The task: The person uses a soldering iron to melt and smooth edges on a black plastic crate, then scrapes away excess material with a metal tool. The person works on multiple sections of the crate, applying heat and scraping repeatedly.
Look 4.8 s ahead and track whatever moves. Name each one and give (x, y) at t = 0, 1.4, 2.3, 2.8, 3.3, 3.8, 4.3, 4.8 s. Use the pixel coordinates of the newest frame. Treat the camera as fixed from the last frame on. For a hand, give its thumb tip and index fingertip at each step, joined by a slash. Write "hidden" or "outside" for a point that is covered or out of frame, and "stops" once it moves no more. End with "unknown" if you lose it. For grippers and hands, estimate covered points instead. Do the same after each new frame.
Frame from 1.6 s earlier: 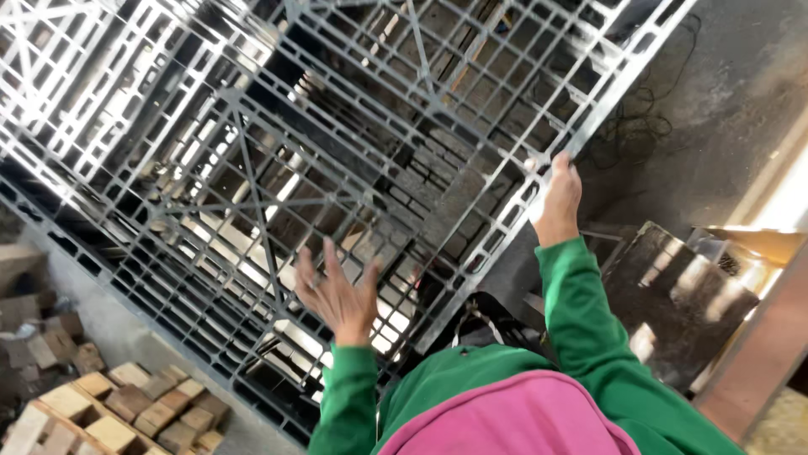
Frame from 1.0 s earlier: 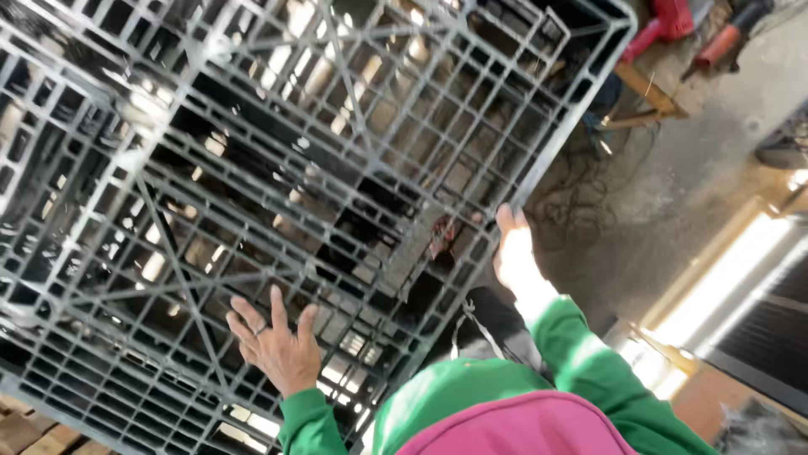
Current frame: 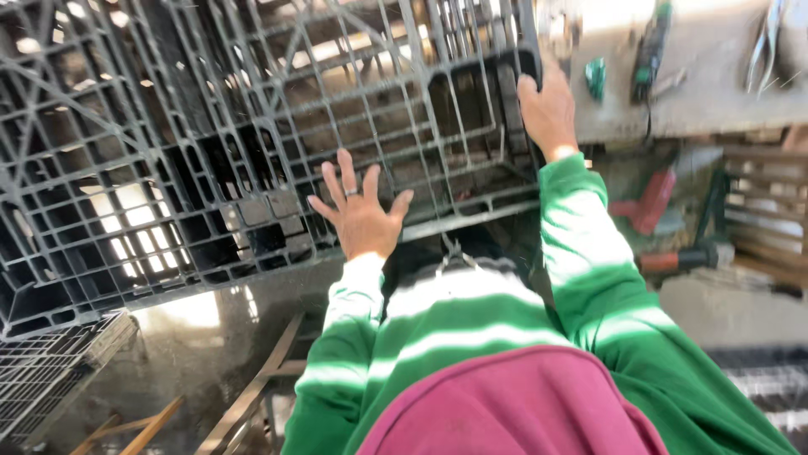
black plastic lattice crate (pallet): (240, 126) (270, 139) (383, 199) (385, 196) (368, 185) (348, 171) (336, 175) (336, 172)
left hand: (408, 194)/(376, 172) (447, 294)/(431, 287) (192, 315)/(199, 296) (187, 296)/(190, 283) (262, 242)/(218, 251) (491, 204)/(496, 191) (500, 188)/(505, 167) (491, 189)/(497, 176)
right hand: (527, 77)/(544, 47) (583, 204)/(584, 178) (565, 212)/(562, 192) (569, 171)/(563, 165) unknown

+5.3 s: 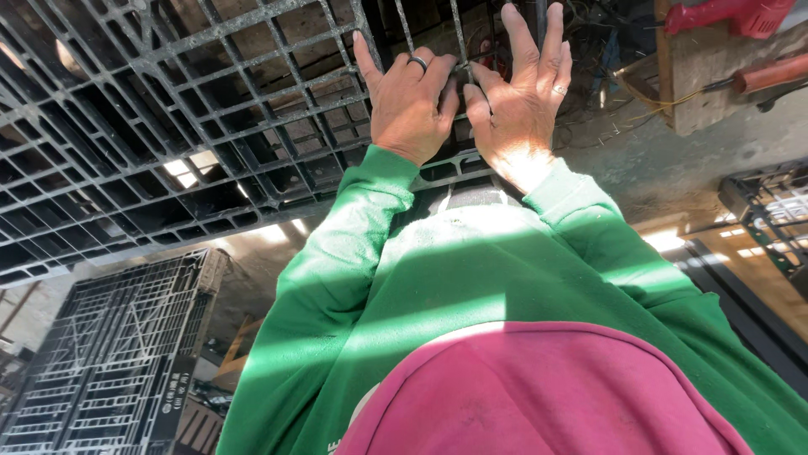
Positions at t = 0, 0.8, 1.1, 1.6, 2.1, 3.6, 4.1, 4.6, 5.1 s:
black plastic lattice crate (pallet): (240, 101) (207, 125) (211, 135) (227, 146) (235, 144) (209, 134) (211, 117) (203, 108) (232, 139)
left hand: (451, 85)/(452, 57) (437, 91)/(444, 51) (437, 77)/(447, 44) (441, 72)/(445, 47) unknown
right hand: (478, 98)/(475, 80) (464, 91)/(483, 68) (482, 90)/(489, 71) (475, 89)/(481, 80) (461, 102)/(488, 98) (452, 69)/(465, 66) (449, 79)/(461, 79) (449, 88)/(459, 89) (461, 106)/(457, 103)

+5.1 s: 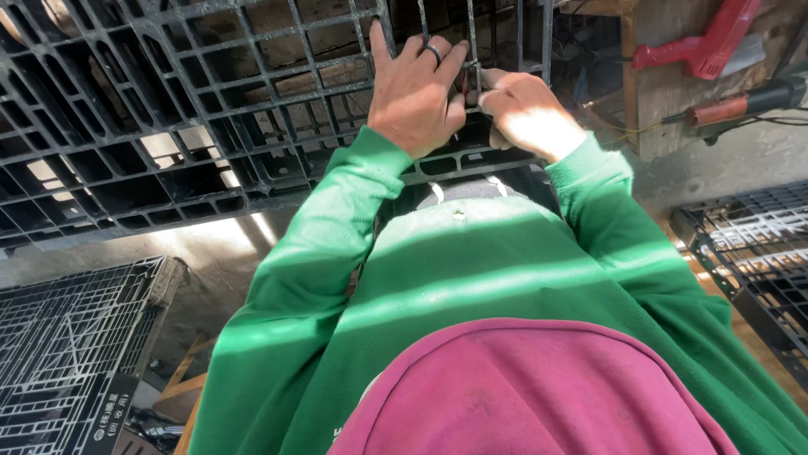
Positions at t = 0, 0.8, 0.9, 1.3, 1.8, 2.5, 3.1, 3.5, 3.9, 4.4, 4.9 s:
black plastic lattice crate (pallet): (252, 101) (291, 127) (294, 131) (302, 137) (316, 139) (284, 141) (296, 151) (314, 176) (323, 176) (359, 157) (351, 158)
left hand: (460, 98)/(460, 43) (460, 130)/(457, 71) (463, 129)/(461, 70) (482, 145)/(465, 71) (482, 137)/(462, 69) (477, 130)/(457, 59) (475, 134)/(453, 81) (427, 152)/(433, 99) (439, 151)/(439, 98) (440, 145)/(435, 94) (435, 139)/(438, 95)
right hand: (481, 98)/(475, 97) (495, 113)/(465, 101) (497, 114)/(468, 97) (498, 118)/(471, 118) (503, 115)/(471, 100) (501, 113)/(473, 87) (493, 125)/(464, 108) (455, 145)/(454, 142) (456, 141)/(466, 126) (457, 159)/(458, 129) (450, 156)/(448, 125)

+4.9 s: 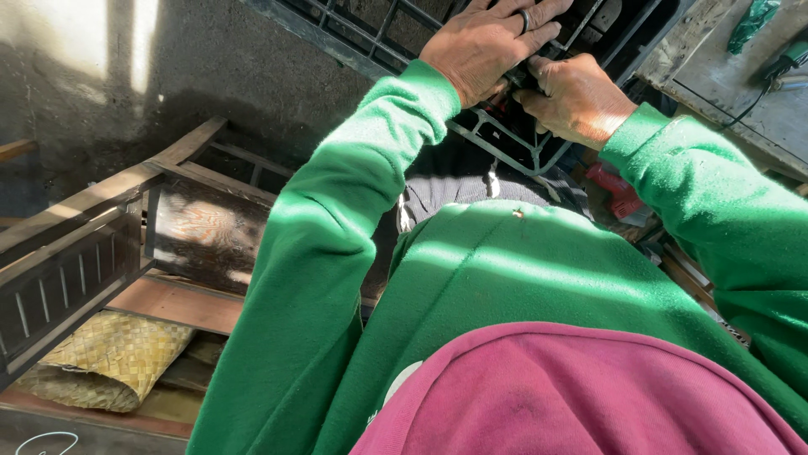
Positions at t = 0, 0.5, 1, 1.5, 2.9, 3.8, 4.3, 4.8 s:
black plastic lattice crate (pallet): (410, 25) (411, 27) (388, 10) outside outside outside outside outside
left hand: (504, 70)/(553, 22) (499, 74)/(552, 22) (505, 79)/(553, 14) (510, 75)/outside (530, 77)/(583, 8) (537, 54)/(530, 37) (529, 67)/(523, 58) (552, 49)/(558, 25)
right hand: (522, 96)/(533, 63) (522, 97)/(530, 76) (526, 84)/(536, 84) (551, 41)/(559, 44) (581, 72)/(570, 36) (566, 104)/(541, 88) unknown

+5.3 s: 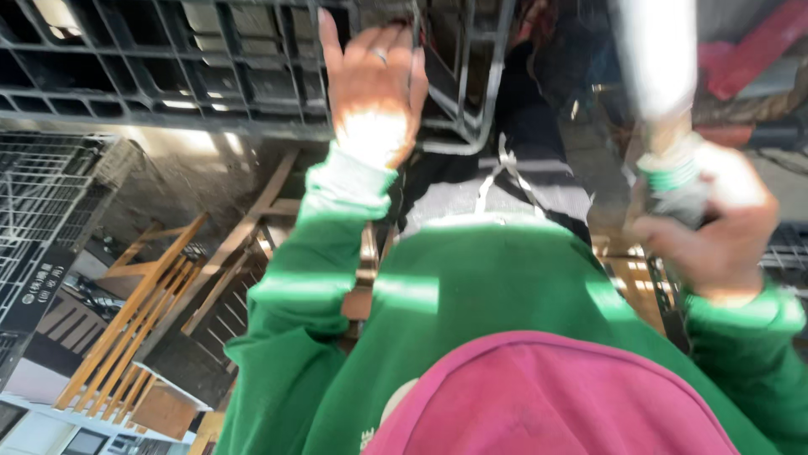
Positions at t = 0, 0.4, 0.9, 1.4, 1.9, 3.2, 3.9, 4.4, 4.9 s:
black plastic lattice crate (pallet): (252, 66) (184, 12) outside (144, 20) (155, 54) (157, 48) (157, 46) (233, 65) (328, 73)
soldering iron with green and black handle: (669, 158) (708, 36) (734, 155) (751, 237) (468, 184) (410, 169) (411, 174) (424, 156) (454, 117)
left hand: (419, 60)/(410, 35) (395, 45)/(387, 21) (396, 45)/(392, 27) (371, 82)/(364, 62) (350, 79)/(339, 72) (333, 70)/(328, 66) (335, 74)/(329, 67) (368, 81)/(356, 71) (393, 59)/(380, 55)
right hand: (634, 222)/(667, 164) (644, 123)/(689, 87) (721, 244)/(789, 201) (633, 281)/(641, 231) (493, 238)/(477, 209) (431, 201)/(421, 191) (434, 206)/(428, 202) (436, 212)/(438, 211) (484, 156)/(491, 159)

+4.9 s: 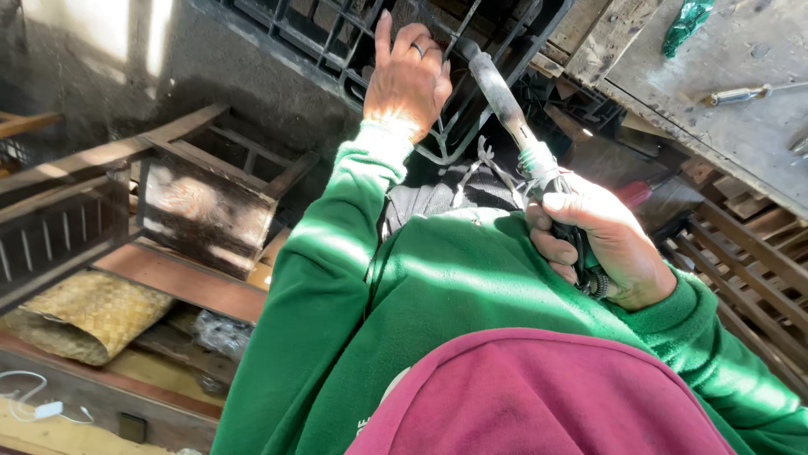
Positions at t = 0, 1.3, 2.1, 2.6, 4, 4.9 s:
black plastic lattice crate (pallet): (379, 44) (457, 55) (464, 47) (463, 47) (447, 39) (326, 11)
soldering iron with green and black handle: (534, 158) (576, 148) (576, 150) (592, 146) (581, 148) (512, 159)
left hand: (448, 67)/(433, 56) (471, 61)/(454, 57) (474, 58)/(452, 54) (476, 54)/(453, 54) (468, 60)/(453, 50) (437, 66)/(428, 53)
right hand: (552, 200)/(545, 202) (612, 182)/(600, 192) (606, 185)/(596, 196) (624, 185)/(610, 196) (620, 173)/(608, 204) (536, 196)/(521, 219)

